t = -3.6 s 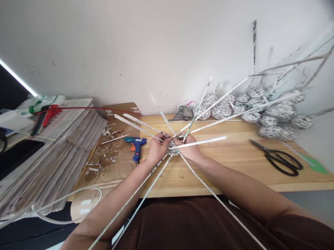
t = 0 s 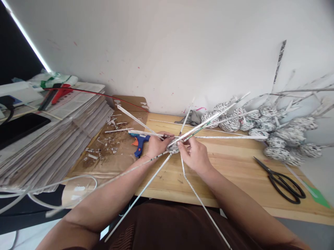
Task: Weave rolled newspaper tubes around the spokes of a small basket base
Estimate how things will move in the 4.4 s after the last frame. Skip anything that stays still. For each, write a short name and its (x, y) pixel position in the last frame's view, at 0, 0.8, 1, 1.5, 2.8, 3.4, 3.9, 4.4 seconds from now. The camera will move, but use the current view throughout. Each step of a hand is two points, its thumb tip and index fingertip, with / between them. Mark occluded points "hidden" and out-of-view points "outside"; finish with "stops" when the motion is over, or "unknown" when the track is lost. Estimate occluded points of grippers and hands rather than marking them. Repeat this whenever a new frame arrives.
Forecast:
woven newspaper basket with long spokes: (174, 146) (171, 142) (173, 144) (178, 150) (182, 149) (177, 156) (175, 155) (175, 157)
left hand: (175, 137)/(173, 136) (169, 133)/(169, 134) (171, 135)/(172, 135) (177, 138)/(176, 140) (183, 161)/(182, 157) (175, 149)/(172, 146) (170, 147)/(170, 141) (172, 148)/(170, 147)
right hand: (179, 143)/(181, 139) (175, 145)/(179, 141) (177, 140)/(176, 141) (179, 140)/(181, 144) (179, 141)/(181, 145) (175, 148)/(176, 149) stops

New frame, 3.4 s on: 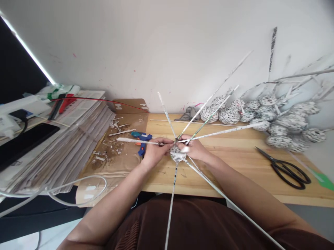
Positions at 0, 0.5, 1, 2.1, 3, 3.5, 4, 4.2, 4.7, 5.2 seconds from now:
woven newspaper basket with long spokes: (178, 151) (176, 151) (176, 153) (174, 154) (175, 154) (172, 152) (172, 154) (175, 152) (174, 149) (169, 145)
left hand: (175, 145)/(173, 143) (171, 144)/(171, 138) (173, 145)/(171, 144) (172, 145)/(171, 145) (175, 145)/(171, 143) (175, 143)/(170, 142) (174, 145)/(172, 144) (175, 143)/(172, 141) (172, 139)/(170, 139) (166, 137)/(165, 136)
right hand: (176, 144)/(177, 146) (177, 145)/(177, 146) (177, 144)/(176, 147) (176, 145)/(174, 150) (173, 143)/(174, 144) (176, 140)/(176, 146) (175, 144)/(174, 144) (177, 139)/(178, 141) (180, 135)/(177, 136) (174, 153)/(166, 137)

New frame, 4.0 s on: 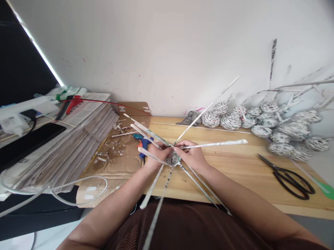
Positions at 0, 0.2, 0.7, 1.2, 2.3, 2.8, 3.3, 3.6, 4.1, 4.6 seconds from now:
woven newspaper basket with long spokes: (173, 157) (176, 156) (175, 152) (170, 149) (175, 151) (177, 151) (178, 152) (179, 151) (182, 148) (182, 148)
left hand: (175, 148)/(173, 147) (176, 146)/(173, 145) (174, 143)/(171, 142) (168, 140)/(166, 139) (170, 144)/(174, 141) (174, 145)/(174, 141) (177, 142)/(176, 142) (178, 141)/(177, 141) (181, 139)/(181, 138) (179, 142)/(178, 140)
right hand: (176, 148)/(176, 148) (178, 143)/(179, 145) (182, 138)/(178, 140) (176, 156)/(167, 140) (177, 143)/(177, 144) (179, 142)/(179, 143) (179, 142)/(178, 142) (180, 142)/(179, 140) (184, 138)/(182, 140) (185, 137)/(183, 140)

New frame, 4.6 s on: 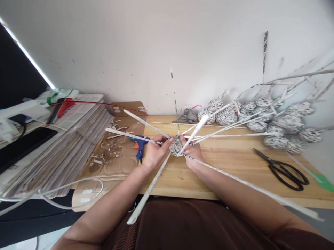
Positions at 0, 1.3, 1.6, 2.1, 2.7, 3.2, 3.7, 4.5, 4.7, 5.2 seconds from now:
right hand: (179, 135)/(178, 139) (178, 136)/(179, 136) (178, 136)/(179, 137) (177, 137)/(177, 138) (175, 139)/(176, 138) (176, 138)/(178, 140) (178, 138)/(179, 140) (185, 129)/(188, 131) (188, 127)/(188, 130) (188, 127)/(191, 128)

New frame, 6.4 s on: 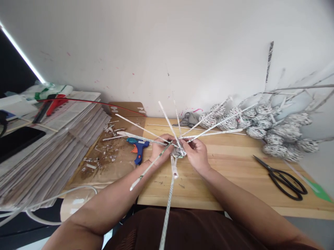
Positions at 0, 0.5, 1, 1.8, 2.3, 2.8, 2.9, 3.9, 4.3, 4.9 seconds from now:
right hand: (181, 140)/(181, 141) (183, 139)/(182, 140) (182, 140)/(182, 141) (179, 141)/(180, 141) (180, 140)/(179, 141) (182, 139)/(181, 142) (182, 139)/(180, 142) (179, 144)/(178, 146) (178, 146)/(177, 147) (175, 147)/(174, 141)

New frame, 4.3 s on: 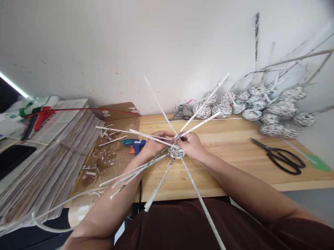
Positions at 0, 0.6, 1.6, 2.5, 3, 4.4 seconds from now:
woven newspaper basket with long spokes: (176, 150) (171, 141) (171, 142) (174, 147) stops
left hand: (176, 145)/(174, 138) (170, 135)/(166, 133) (173, 137)/(169, 137) (174, 138)/(172, 137) (174, 136)/(171, 136) (172, 136)/(173, 135)
right hand: (174, 140)/(173, 142) (170, 142)/(169, 136) (175, 138)/(176, 138) (177, 144)/(173, 140) (181, 130)/(181, 132) (177, 137)/(174, 135)

